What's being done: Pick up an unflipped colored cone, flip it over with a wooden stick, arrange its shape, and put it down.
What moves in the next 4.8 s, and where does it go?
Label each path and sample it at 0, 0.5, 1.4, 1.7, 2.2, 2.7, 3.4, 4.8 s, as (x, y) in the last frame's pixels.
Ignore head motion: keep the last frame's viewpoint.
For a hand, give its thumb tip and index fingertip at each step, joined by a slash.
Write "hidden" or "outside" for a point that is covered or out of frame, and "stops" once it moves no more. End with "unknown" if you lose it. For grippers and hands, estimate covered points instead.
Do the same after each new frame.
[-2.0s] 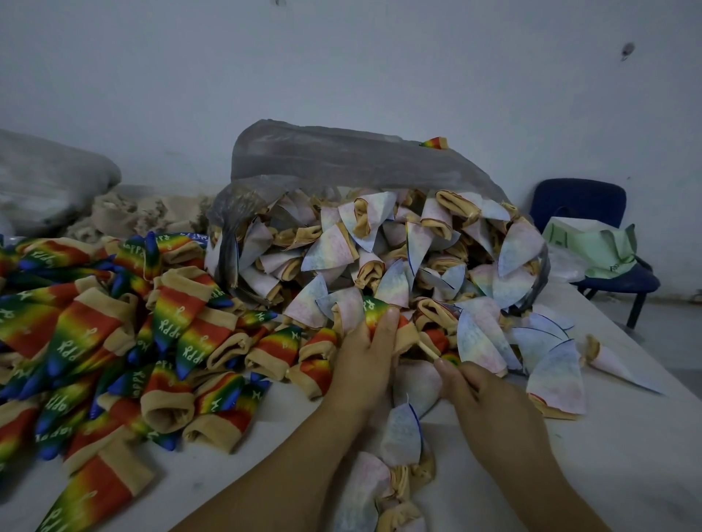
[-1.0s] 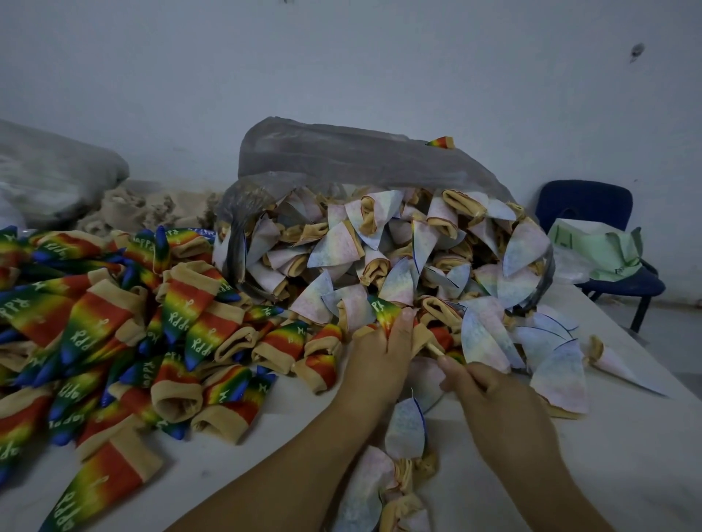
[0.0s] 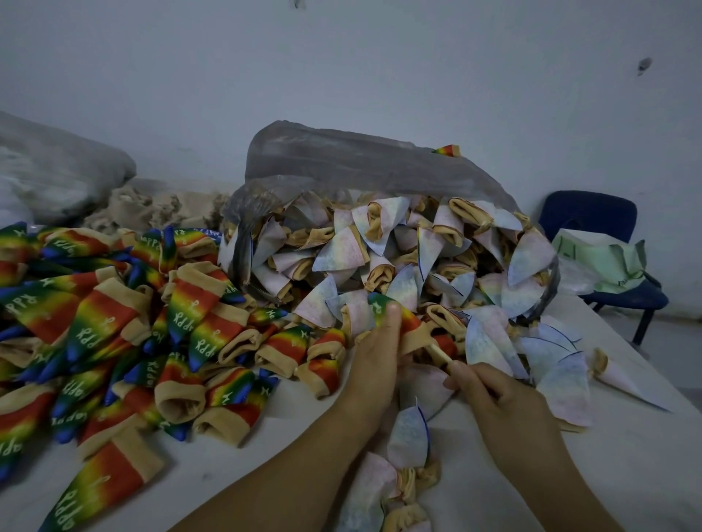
wooden stick: (442, 354) (448, 358) (426, 366) (421, 367) (423, 371) (442, 358) (431, 351) (439, 351)
rainbow fabric cone: (400, 321) (399, 340) (392, 344) (389, 343) (395, 342) (407, 325) (380, 310) (377, 309)
left hand: (395, 301)/(434, 321) (394, 310)/(407, 311) (378, 291)/(402, 341) (368, 293)/(382, 339) (388, 294)/(401, 339) (405, 318)/(428, 327) (363, 282)/(381, 292) (374, 298)/(389, 304)
right hand: (461, 364)/(448, 391) (465, 369)/(458, 377) (436, 373)/(433, 399) (438, 383)/(429, 398) (436, 374)/(432, 418) (458, 362)/(448, 403) (449, 379)/(438, 393) (455, 376)/(451, 394)

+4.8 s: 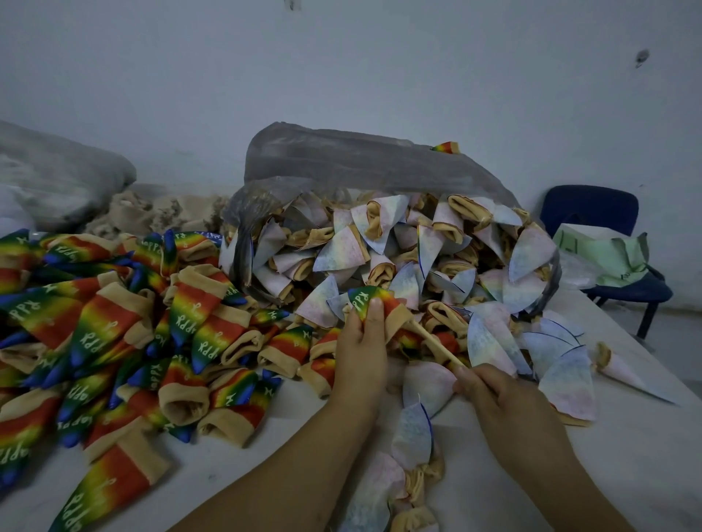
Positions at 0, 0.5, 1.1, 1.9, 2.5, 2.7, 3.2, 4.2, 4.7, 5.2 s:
wooden stick: (441, 348) (445, 345) (428, 364) (437, 358) (452, 360) (436, 366) (424, 375) (442, 371) (455, 353) (492, 334)
rainbow fabric cone: (378, 307) (387, 308) (382, 316) (399, 319) (412, 336) (404, 335) (398, 339) (412, 344) (406, 315) (380, 309)
left hand: (374, 296)/(390, 302) (407, 299)/(409, 308) (394, 305)/(416, 323) (420, 320)/(430, 301) (400, 307)/(406, 338) (396, 307)/(404, 346) (385, 299)/(395, 361) (396, 314)/(410, 344) (395, 310)/(402, 326) (372, 294)/(387, 309)
right hand: (458, 372)/(454, 390) (459, 365)/(454, 393) (460, 385)/(451, 393) (450, 373)/(442, 382) (462, 373)/(449, 364) (443, 376)/(421, 375) (423, 375)/(415, 390) (450, 386)/(436, 393) (474, 374)/(474, 390) (507, 361)/(511, 389)

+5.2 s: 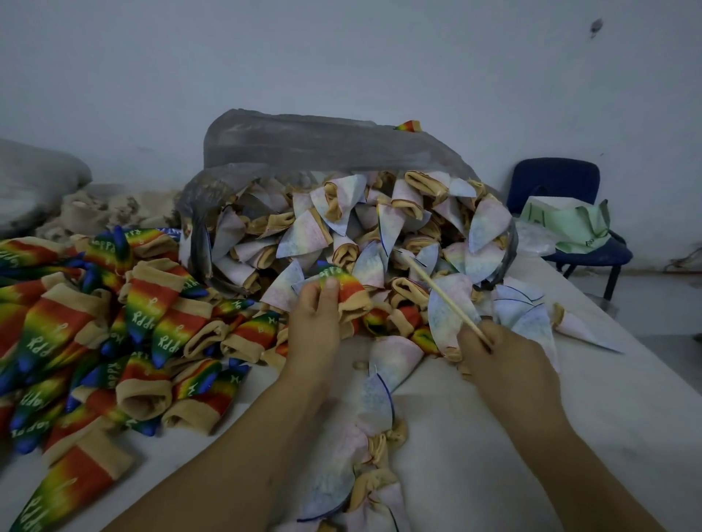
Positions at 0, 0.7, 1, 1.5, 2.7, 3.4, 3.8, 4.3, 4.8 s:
wooden stick: (450, 303) (428, 286) (440, 278) (448, 288) (408, 292) (432, 276) (437, 276) (448, 273) (431, 275)
rainbow fabric cone: (342, 289) (413, 312) (418, 314) (406, 313) (274, 334) stops
rainbow fabric cone: (376, 407) (376, 407) (376, 407) (376, 407) (371, 355) (395, 338) (398, 333) (399, 343) (395, 346)
left hand: (332, 274)/(347, 288) (427, 333)/(422, 312) (407, 330)/(416, 323) (390, 309)/(405, 313) (357, 317)/(379, 338) (399, 336)/(408, 322) (380, 335)/(391, 320) (385, 330)/(403, 324) (384, 334)/(401, 334)
right hand: (465, 327)/(469, 353) (430, 320)/(431, 344) (432, 318)/(428, 338) (422, 306)/(426, 326) (400, 344)/(378, 333) (408, 324)/(402, 330) (410, 319)/(399, 325) (423, 312)/(408, 328) (414, 318)/(405, 335)

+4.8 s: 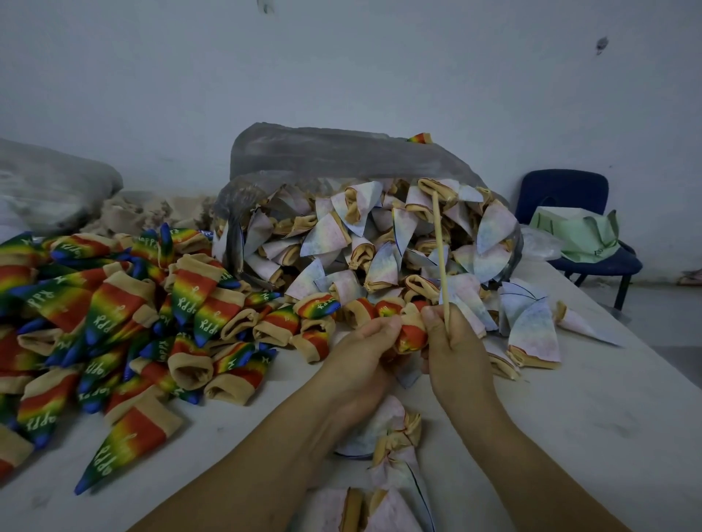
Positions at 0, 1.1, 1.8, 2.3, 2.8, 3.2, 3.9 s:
wooden stick: (442, 267) (434, 274) (388, 292) (368, 343) (366, 349) (367, 342) (371, 343)
rainbow fabric cone: (409, 330) (389, 325) (328, 320) (328, 323) (338, 320) (336, 325) (325, 318)
left hand: (399, 320)/(415, 321) (370, 308)/(391, 309) (321, 285)/(342, 298) (338, 298)/(338, 317) (348, 295)/(345, 330) (322, 289)/(360, 311) (322, 277)/(339, 329)
right hand: (427, 304)/(419, 319) (411, 312)/(401, 315) (411, 321)/(402, 351) (396, 353)/(409, 375) (367, 349)/(372, 362) (381, 353)/(389, 365) (386, 354)/(388, 371)

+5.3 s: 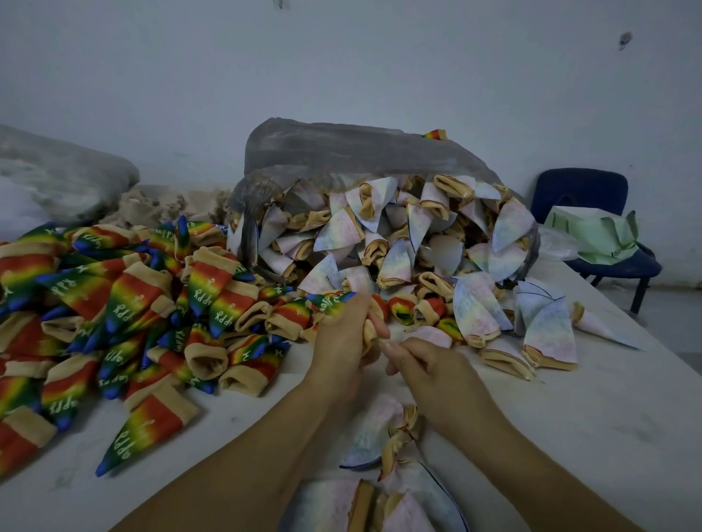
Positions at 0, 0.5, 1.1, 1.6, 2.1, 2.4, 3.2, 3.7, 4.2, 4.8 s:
wooden stick: (383, 343) (391, 339) (396, 339) (414, 325) (411, 323) (427, 316) (386, 329) (427, 316) (429, 323) (419, 331)
rainbow fabric cone: (356, 315) (357, 325) (370, 321) (370, 313) (360, 311) (367, 310) (342, 324) (360, 301) (384, 317) (374, 318)
left hand: (366, 288)/(381, 333) (361, 286)/(390, 322) (378, 293)/(398, 313) (359, 297)/(396, 312) (358, 297)/(392, 302) (378, 310)/(402, 306) (348, 289)/(354, 297) (368, 302)/(378, 302) (393, 313)/(396, 339) (373, 296)/(393, 333)
right hand: (385, 344)/(388, 377) (409, 344)/(440, 370) (398, 339)/(425, 374) (424, 331)/(443, 359) (426, 331)/(431, 355) (444, 326)/(465, 356) (416, 339)/(418, 350) (436, 327)/(438, 337) (436, 324)/(427, 327) (434, 334)/(425, 336)

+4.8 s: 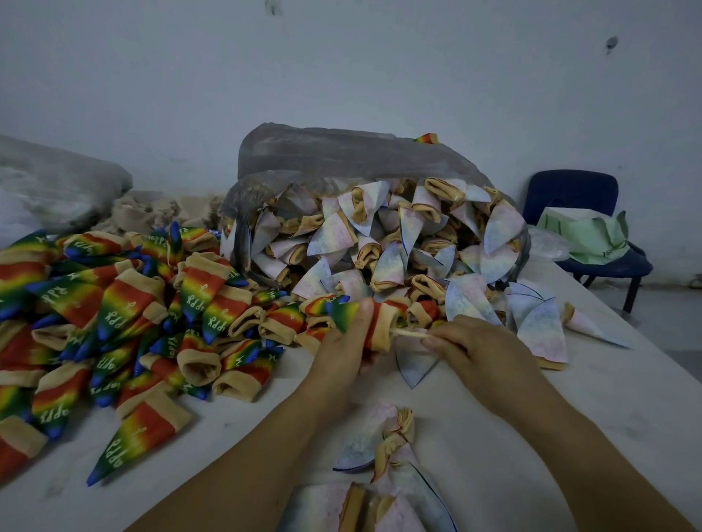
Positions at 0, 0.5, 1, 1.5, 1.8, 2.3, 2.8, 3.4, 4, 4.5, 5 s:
wooden stick: (411, 333) (402, 331) (424, 296) (431, 293) (444, 278) (445, 278) (417, 296) (451, 275) (420, 284) (442, 278) (474, 268)
rainbow fabric cone: (366, 321) (367, 321) (344, 313) (390, 310) (393, 319) (395, 323) (390, 341) (405, 334) (390, 317) (406, 330) (418, 337)
left hand: (365, 300)/(385, 336) (369, 304)/(394, 372) (352, 301)/(389, 314) (377, 297)/(402, 321) (378, 314)/(385, 313) (364, 302)/(381, 315) (389, 317)/(403, 317) (402, 323)/(420, 337) (376, 305)/(380, 322) (408, 332)/(414, 332) (396, 319)/(404, 349)
right hand: (425, 336)/(417, 338) (409, 335)/(402, 342) (415, 323)/(417, 310) (406, 317)/(403, 321) (416, 312)/(411, 320) (424, 310)/(410, 312) (407, 319)/(407, 332) (423, 306)/(418, 319) (409, 317)/(395, 338) (419, 308)/(413, 323) (443, 312)/(441, 337)

